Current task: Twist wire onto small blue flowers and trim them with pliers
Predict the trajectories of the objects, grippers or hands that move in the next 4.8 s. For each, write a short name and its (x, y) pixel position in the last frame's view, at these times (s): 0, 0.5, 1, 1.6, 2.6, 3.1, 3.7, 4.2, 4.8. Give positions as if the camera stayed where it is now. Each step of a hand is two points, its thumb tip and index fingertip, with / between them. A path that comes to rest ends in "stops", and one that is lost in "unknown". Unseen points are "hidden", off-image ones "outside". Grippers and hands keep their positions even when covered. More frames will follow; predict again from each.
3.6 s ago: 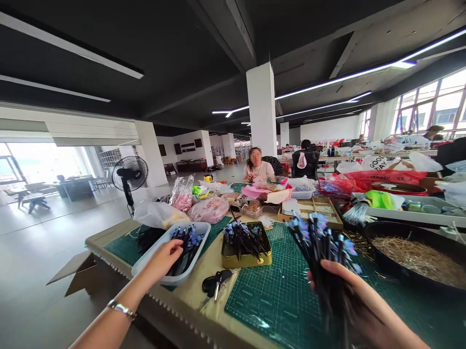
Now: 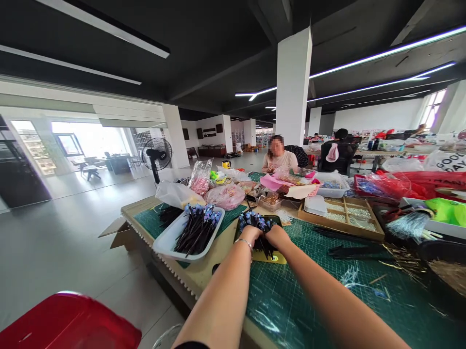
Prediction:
bunch of black sticks with blue flowers: (260, 231) (259, 230) (265, 221) (186, 207) (178, 214) (187, 217) (193, 221) (188, 219) (185, 217)
left hand: (269, 226)/(266, 226) (260, 225)/(258, 226) (270, 219)/(270, 221) (190, 204)/(193, 206) (181, 214)/(183, 216) (190, 217)/(190, 219) (192, 219)/(193, 219) (191, 219)/(191, 220) (187, 216)/(188, 218)
right hand: (262, 235)/(266, 232) (263, 238)/(267, 236) (264, 227)/(268, 226) (238, 211)/(241, 210) (204, 206)/(209, 203) (184, 226)/(190, 223) (192, 221)/(197, 220) (187, 226)/(188, 220) (185, 233)/(186, 227)

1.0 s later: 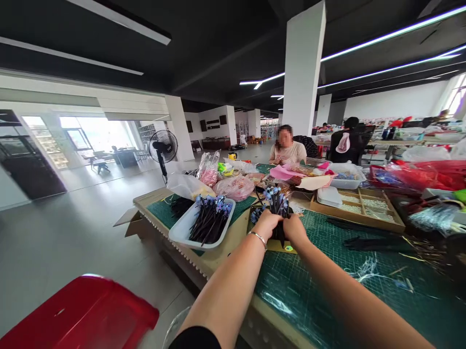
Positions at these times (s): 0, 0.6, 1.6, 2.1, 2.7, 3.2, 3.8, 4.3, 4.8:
bunch of black sticks with blue flowers: (277, 211) (197, 197) (188, 205) (198, 208) (203, 211) (198, 210) (196, 207) (198, 209) (201, 213)
left hand: (283, 209)/(282, 211) (201, 195)/(204, 196) (192, 205)/(194, 206) (200, 208)/(201, 210) (202, 209)/(203, 209) (201, 210)/(202, 211) (198, 207)/(198, 209) (201, 210)/(201, 210) (203, 213)/(203, 211)
right hand: (276, 218)/(279, 217) (249, 201)/(252, 201) (215, 197)/(219, 194) (196, 217)/(201, 213) (203, 212)/(207, 211) (199, 216)/(199, 210) (197, 223)/(198, 217) (203, 217)/(202, 211) (207, 187)/(210, 181)

